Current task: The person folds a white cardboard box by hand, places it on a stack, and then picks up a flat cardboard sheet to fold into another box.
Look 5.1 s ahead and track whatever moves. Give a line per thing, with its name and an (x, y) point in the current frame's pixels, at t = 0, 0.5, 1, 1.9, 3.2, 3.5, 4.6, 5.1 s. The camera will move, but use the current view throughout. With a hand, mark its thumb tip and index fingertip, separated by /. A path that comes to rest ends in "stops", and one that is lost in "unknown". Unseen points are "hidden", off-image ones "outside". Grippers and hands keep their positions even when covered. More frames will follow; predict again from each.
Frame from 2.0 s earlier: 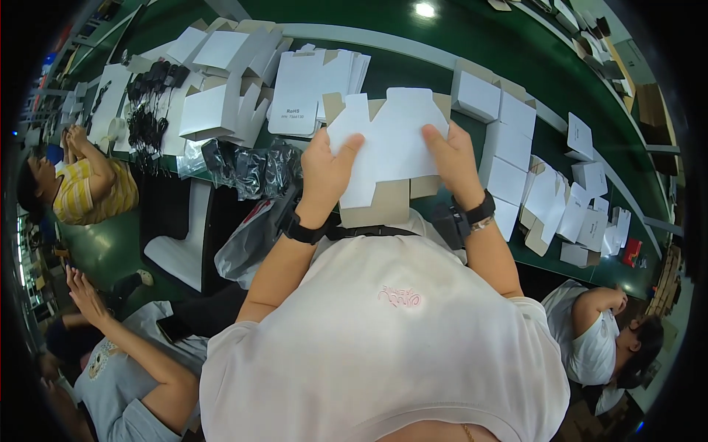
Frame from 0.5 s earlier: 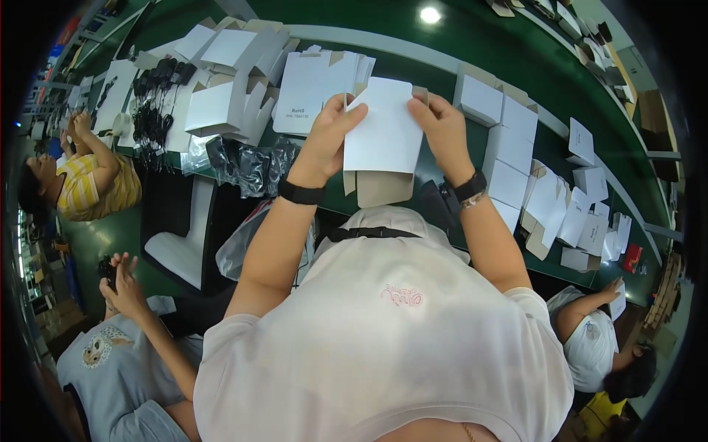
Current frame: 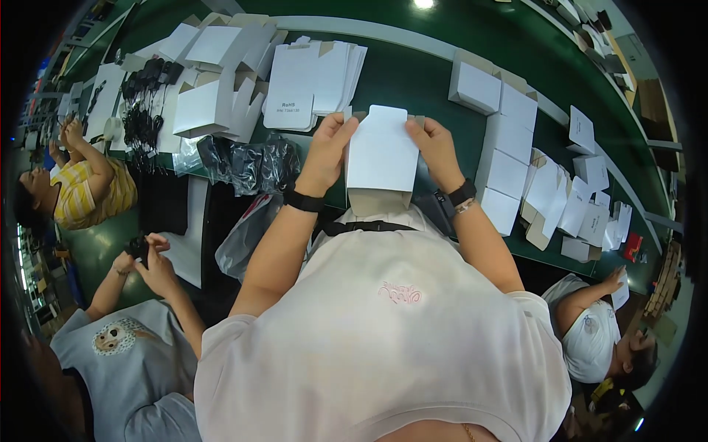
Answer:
white cardboard box: (382, 157) (375, 160) (384, 167) (385, 167) (389, 175) (390, 174) (392, 181) (393, 155)
left hand: (358, 127)/(355, 117) (363, 141)/(353, 129) (367, 142)/(367, 124) (373, 149)/(374, 146) (374, 157)/(382, 153) (377, 158)/(385, 156) (388, 160)/(379, 135) (404, 182)/(381, 132)
right hand: (407, 124)/(404, 128) (402, 134)/(400, 129) (405, 136)/(402, 132) (413, 127)/(401, 120) (423, 147)/(417, 156) (414, 147)/(419, 147) (401, 177)/(397, 153) (410, 173)/(409, 149)

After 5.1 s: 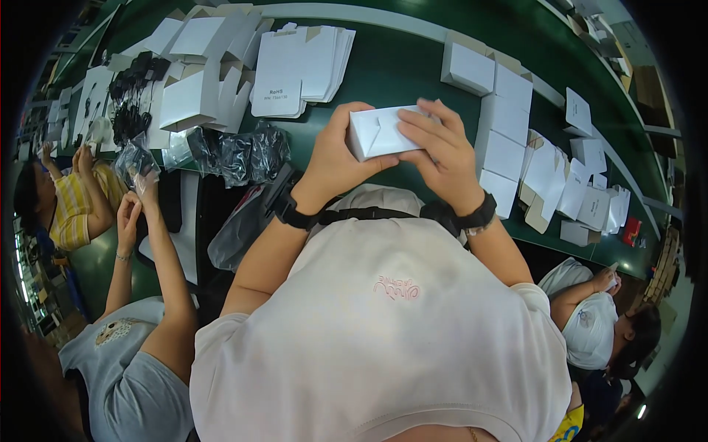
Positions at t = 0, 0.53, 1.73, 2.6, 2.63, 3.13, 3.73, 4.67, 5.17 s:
white cardboard box: (385, 134) (393, 135) (394, 127) (393, 119) (393, 119) (373, 101) (433, 118) (444, 128) (446, 150)
left hand: (398, 161)/(371, 111) (393, 161)/(373, 102) (379, 152)/(374, 110) (393, 175)/(361, 107) (392, 175)/(360, 109) (385, 173)/(326, 104) (426, 184)/(397, 106) (425, 189)/(391, 120) (416, 198)/(397, 149)
right hand: (404, 153)/(401, 126) (415, 154)/(406, 139) (426, 127)/(420, 79) (426, 162)/(441, 62) (424, 163)/(442, 64) (442, 141)/(441, 119) (462, 129)/(423, 89) (467, 141)/(435, 101) unknown

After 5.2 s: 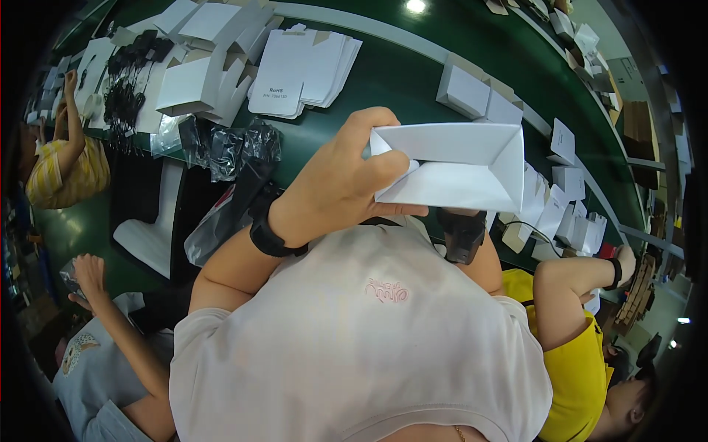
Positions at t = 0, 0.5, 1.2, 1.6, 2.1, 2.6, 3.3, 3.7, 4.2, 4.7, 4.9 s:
white cardboard box: (448, 167) (449, 169) (452, 151) (442, 148) (446, 134) (441, 146) (380, 111) (351, 87) (376, 99) (405, 92) (417, 100)
left hand: (414, 209)/(406, 161) (405, 200)/(400, 163) (418, 203)/(417, 140) (412, 195)/(392, 141) (422, 194)/(416, 87) (428, 187)/(424, 97) (340, 100)/(347, 93) (332, 105)/(377, 113) (353, 117)/(403, 137) (401, 145)/(345, 88) (404, 155)/(351, 92)

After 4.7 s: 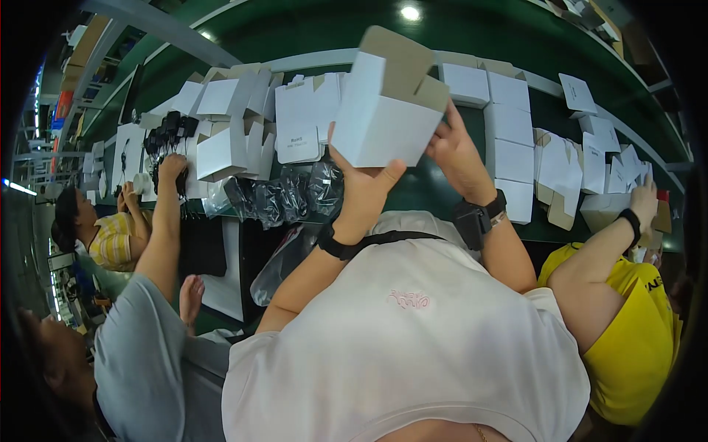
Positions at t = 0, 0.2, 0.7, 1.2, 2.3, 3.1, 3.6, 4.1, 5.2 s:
white cardboard box: (387, 110) (403, 113) (440, 126) (467, 75) (419, 158) (415, 163) (422, 171) (442, 122) (434, 161)
white cardboard box: (466, 82) (466, 82) (466, 82) hidden (453, 83) (427, 110) (434, 118) (462, 125) (462, 125)
left hand: (397, 159)/(340, 124) (408, 167)/(347, 126) (430, 133)/(426, 125) (454, 69)/(452, 78) (401, 159)/(396, 144) (401, 156)/(393, 132) (409, 155)/(408, 143) (431, 110)/(428, 104) (428, 148)/(427, 143)
right hand: (455, 126)/(431, 97) (430, 145)/(430, 102) (469, 150)/(486, 122) (511, 150)/(520, 133) (463, 76)/(463, 80) (429, 107)/(431, 103) (429, 114)/(431, 108) (532, 100)/(531, 88) (530, 155)/(531, 145)

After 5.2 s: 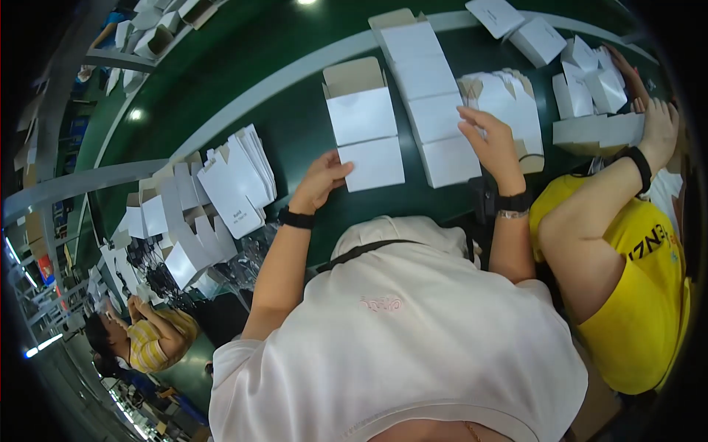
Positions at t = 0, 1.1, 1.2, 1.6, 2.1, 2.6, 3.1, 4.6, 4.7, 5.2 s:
white cardboard box: (372, 164) (397, 184) stops
flat white cardboard box blank: (233, 186) (233, 186) (233, 186) (243, 175) (237, 182) (268, 186) (316, 178) (282, 236) (283, 233) (279, 222)
left hand: (354, 162)/(354, 152) (246, 207)/(231, 208) (234, 200)/(216, 202) (236, 191)/(211, 192) (240, 194)/(211, 195) (259, 198)/(236, 183) (307, 218)/(306, 199) (234, 270)/(258, 231) (226, 265)/(247, 229) (307, 272)/(248, 201)
right hand: (462, 123)/(460, 108) (267, 170)/(246, 147) (247, 167)/(236, 142) (260, 162)/(262, 150) (253, 171)/(259, 164) (297, 189)/(304, 178) (332, 167)/(327, 139) (291, 226)/(290, 213) (294, 227)/(292, 219) (312, 222)/(318, 212)

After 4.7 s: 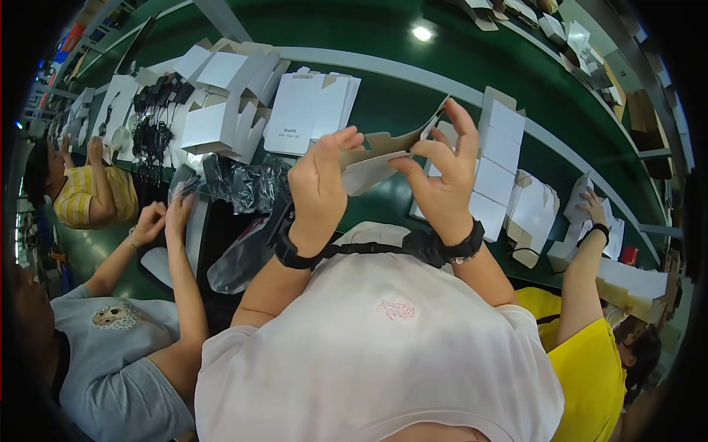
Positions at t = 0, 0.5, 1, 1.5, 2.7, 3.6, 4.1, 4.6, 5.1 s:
flat white cardboard box blank: (382, 157) (382, 148) (370, 144) (354, 158) (384, 176) (382, 173) (386, 175) stops
left hand: (323, 136)/(348, 132) (385, 198)/(360, 116) (344, 143)/(328, 131) (326, 153)/(300, 141) (382, 193)/(345, 136) (360, 157)/(352, 134) (362, 142)/(364, 128) (374, 150)/(376, 159) (376, 141)/(378, 147)
right hand: (395, 159)/(409, 151) (418, 165)/(432, 161) (417, 148)/(409, 142) (391, 163)/(389, 173) (411, 175)/(421, 148) (409, 152)/(420, 135) (417, 143)/(417, 124) (418, 153)/(403, 157) (416, 145)/(404, 134)

